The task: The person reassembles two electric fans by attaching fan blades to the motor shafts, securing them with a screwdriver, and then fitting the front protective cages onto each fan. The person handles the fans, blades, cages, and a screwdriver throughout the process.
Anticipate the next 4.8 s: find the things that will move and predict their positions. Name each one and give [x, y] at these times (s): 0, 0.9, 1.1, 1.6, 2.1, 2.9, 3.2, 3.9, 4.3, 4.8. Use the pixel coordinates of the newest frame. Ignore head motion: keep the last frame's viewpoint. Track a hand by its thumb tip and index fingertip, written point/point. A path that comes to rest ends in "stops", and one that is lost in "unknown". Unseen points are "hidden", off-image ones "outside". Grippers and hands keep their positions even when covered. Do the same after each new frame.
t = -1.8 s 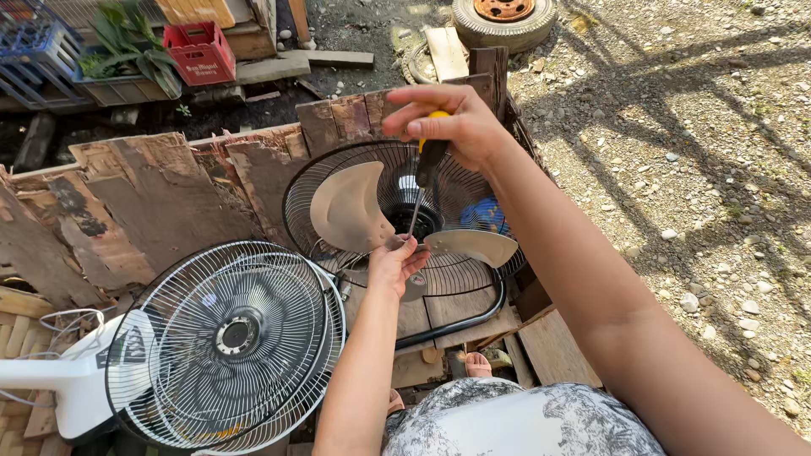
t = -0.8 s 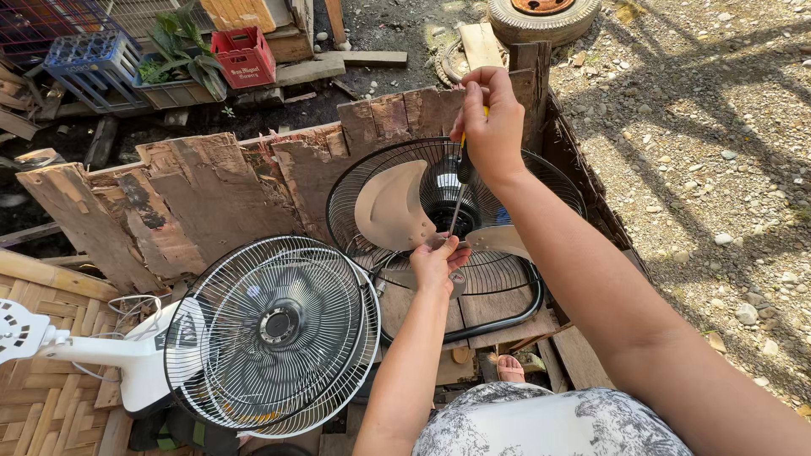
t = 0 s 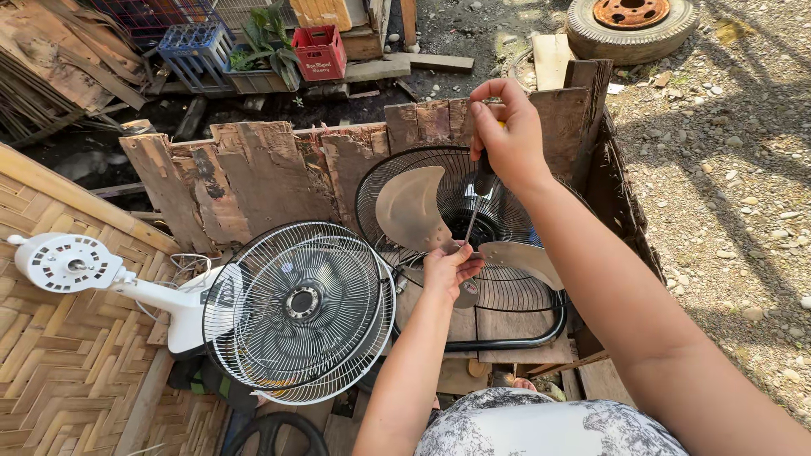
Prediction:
yellow and black screwdriver: [482, 184] [491, 181] [496, 186] [491, 186] [473, 258] [359, 322] [384, 311] [417, 315] [404, 323] [402, 326]
black wire front fan cage: [294, 305] [294, 305] [294, 305] [294, 305] [294, 305] [294, 305] [294, 305] [283, 294] [276, 300] [263, 314]
left hand: [468, 245]/[467, 245] [473, 244]/[471, 244] [474, 245]/[472, 245] [474, 244]/[473, 244] [447, 265]/[446, 258] [356, 352]/[354, 346] [349, 326]/[350, 325] [338, 350]/[341, 341] [320, 362]/[325, 358] [310, 360]/[305, 362]
right hand: [474, 107]/[476, 99] [472, 109]/[481, 95] [477, 137]/[474, 114] [480, 118]/[489, 109] [467, 197]/[482, 192] [363, 326]/[351, 310] [392, 307]/[388, 297] [427, 322]/[431, 317] [414, 347]/[416, 322] [414, 344]/[421, 307]

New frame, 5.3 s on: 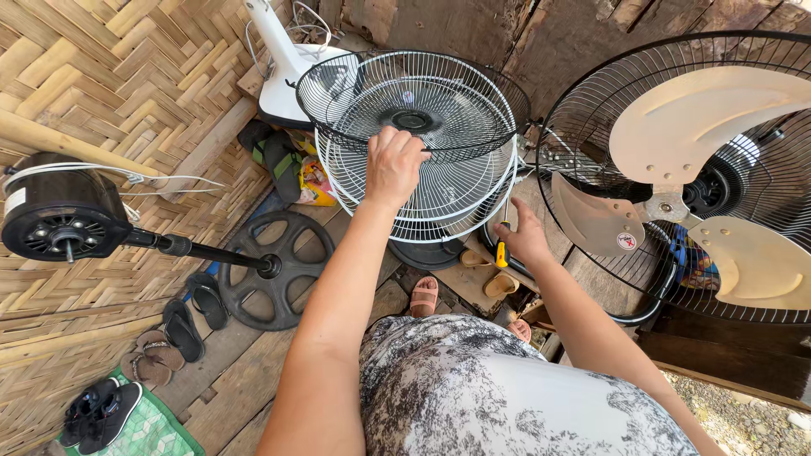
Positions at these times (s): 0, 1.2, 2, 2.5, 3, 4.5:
black wire front fan cage: [412, 108] [432, 27] [484, 60] [551, 115] [590, 212] [771, 243]
left hand: [431, 154]/[420, 152] [499, 42]/[471, 31] [557, 21]/[503, 5] outside [505, 3]/[484, 52] [543, 162]/[538, 205]
right hand: [495, 227]/[515, 198] [514, 202]/[534, 170] [576, 178]/[634, 134] [596, 257]/[634, 237] [717, 358]/[721, 345] [714, 410]/[668, 376]

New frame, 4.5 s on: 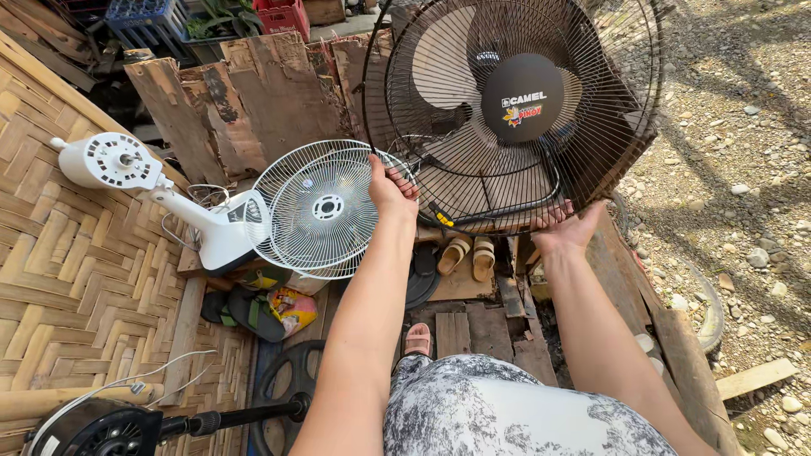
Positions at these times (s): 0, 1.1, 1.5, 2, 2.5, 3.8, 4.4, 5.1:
black wire front fan cage: [513, 91] [480, 79] [478, 69] stops
left hand: [368, 157]/[388, 181] [350, 96]/[362, 93] [352, 85]/[361, 89] [359, 95]/[362, 101] [360, 101]/[368, 108] [367, 105]/[375, 116] [365, 102]/[375, 114] [365, 101]/[371, 106]
right hand: [608, 200]/[569, 207] [585, 113]/[595, 102] [586, 87]/[596, 88] [581, 90]/[595, 90] [575, 84]/[594, 86] [579, 87]/[597, 87] [578, 87]/[597, 84] [581, 90]/[604, 86]

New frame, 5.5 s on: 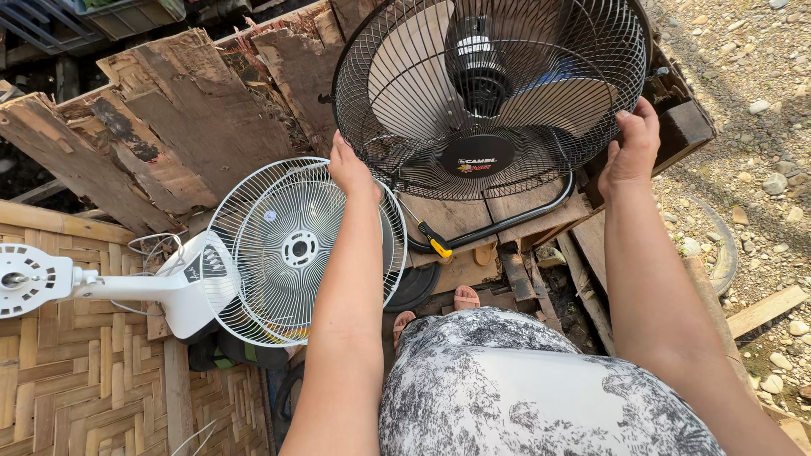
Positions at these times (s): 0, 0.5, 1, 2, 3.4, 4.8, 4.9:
black wire front fan cage: [489, 89] [482, 89] [480, 96] [485, 87] [477, 96] [474, 114] [478, 109]
left hand: [336, 139]/[343, 129] [515, 31]/outside [639, 23]/[626, 11] outside outside [379, 67]/[371, 43] [339, 90]/[338, 75]
right hand: [624, 116]/[632, 94] [621, 119]/[643, 85] [629, 111]/[643, 82] [612, 99]/[655, 63] [639, 52]/[597, 82] [427, 83]/[449, 7] [407, 97]/[428, 13]

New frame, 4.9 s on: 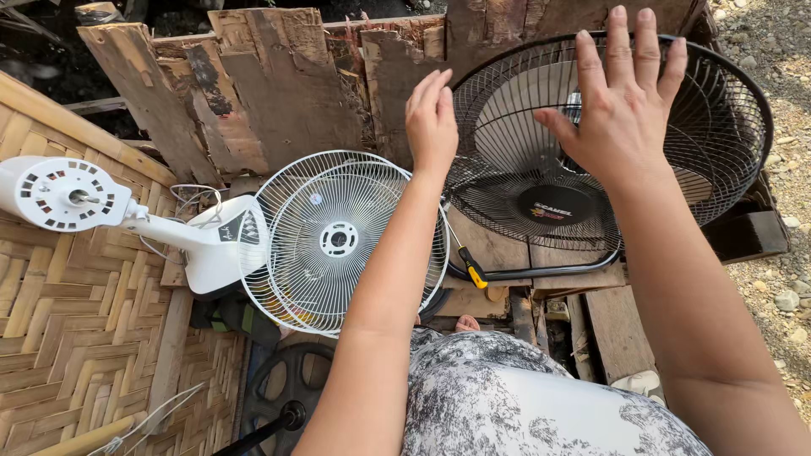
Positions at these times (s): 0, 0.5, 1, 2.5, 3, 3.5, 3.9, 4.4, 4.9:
black wire front fan cage: [598, 142] [577, 137] [579, 130] [582, 128] [579, 126] [587, 128] stops
left hand: [446, 88]/[446, 72] [438, 119]/[437, 114] [410, 103]/[429, 113] [420, 90]/[443, 102] [412, 85]/[435, 94] [427, 155]/[435, 155] [450, 187]/[458, 195] [453, 191]/[457, 188] [460, 201]/[451, 199]
right hand: [537, 114]/[585, 34] [525, 131]/[570, 41] [533, 128]/[570, 44] [752, 103]/[760, 94] [748, 106]/[766, 89] [749, 116]/[776, 106] [654, 148]/[747, 93] [577, 180]/[634, 133] [534, 197]/[515, 183]

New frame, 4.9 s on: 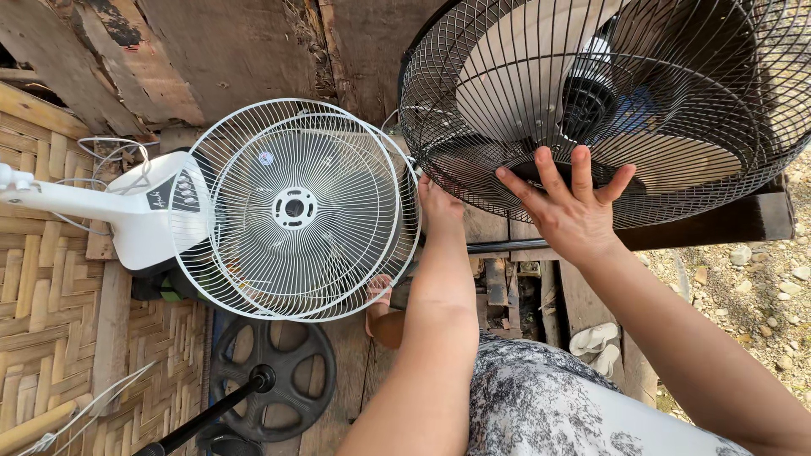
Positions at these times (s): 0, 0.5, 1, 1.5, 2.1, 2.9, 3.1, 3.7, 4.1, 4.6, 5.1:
black wire front fan cage: [598, 101] [596, 100] [594, 101] [598, 97] [604, 104] [580, 88] [579, 85] [568, 79] [569, 56] [578, 56] [568, 61]
left hand: [441, 171]/[431, 169] [442, 177]/[438, 174] [427, 171]/[444, 157] [438, 172]/[452, 155] [437, 168]/[451, 156] [405, 140]/[432, 141] [406, 144]/[430, 155] [380, 97]/[388, 104] [678, 62]/outside [761, 194]/outside [758, 192]/outside
right hand: [528, 187]/[507, 171] [523, 189]/[504, 171] [517, 187]/[503, 168] [517, 186]/[498, 165] [534, 194]/[495, 172] [528, 243]/[526, 202] [520, 244]/[529, 198] [548, 239]/[555, 211] [614, 212]/[613, 199] [594, 193]/[590, 173] [584, 191]/[595, 174]

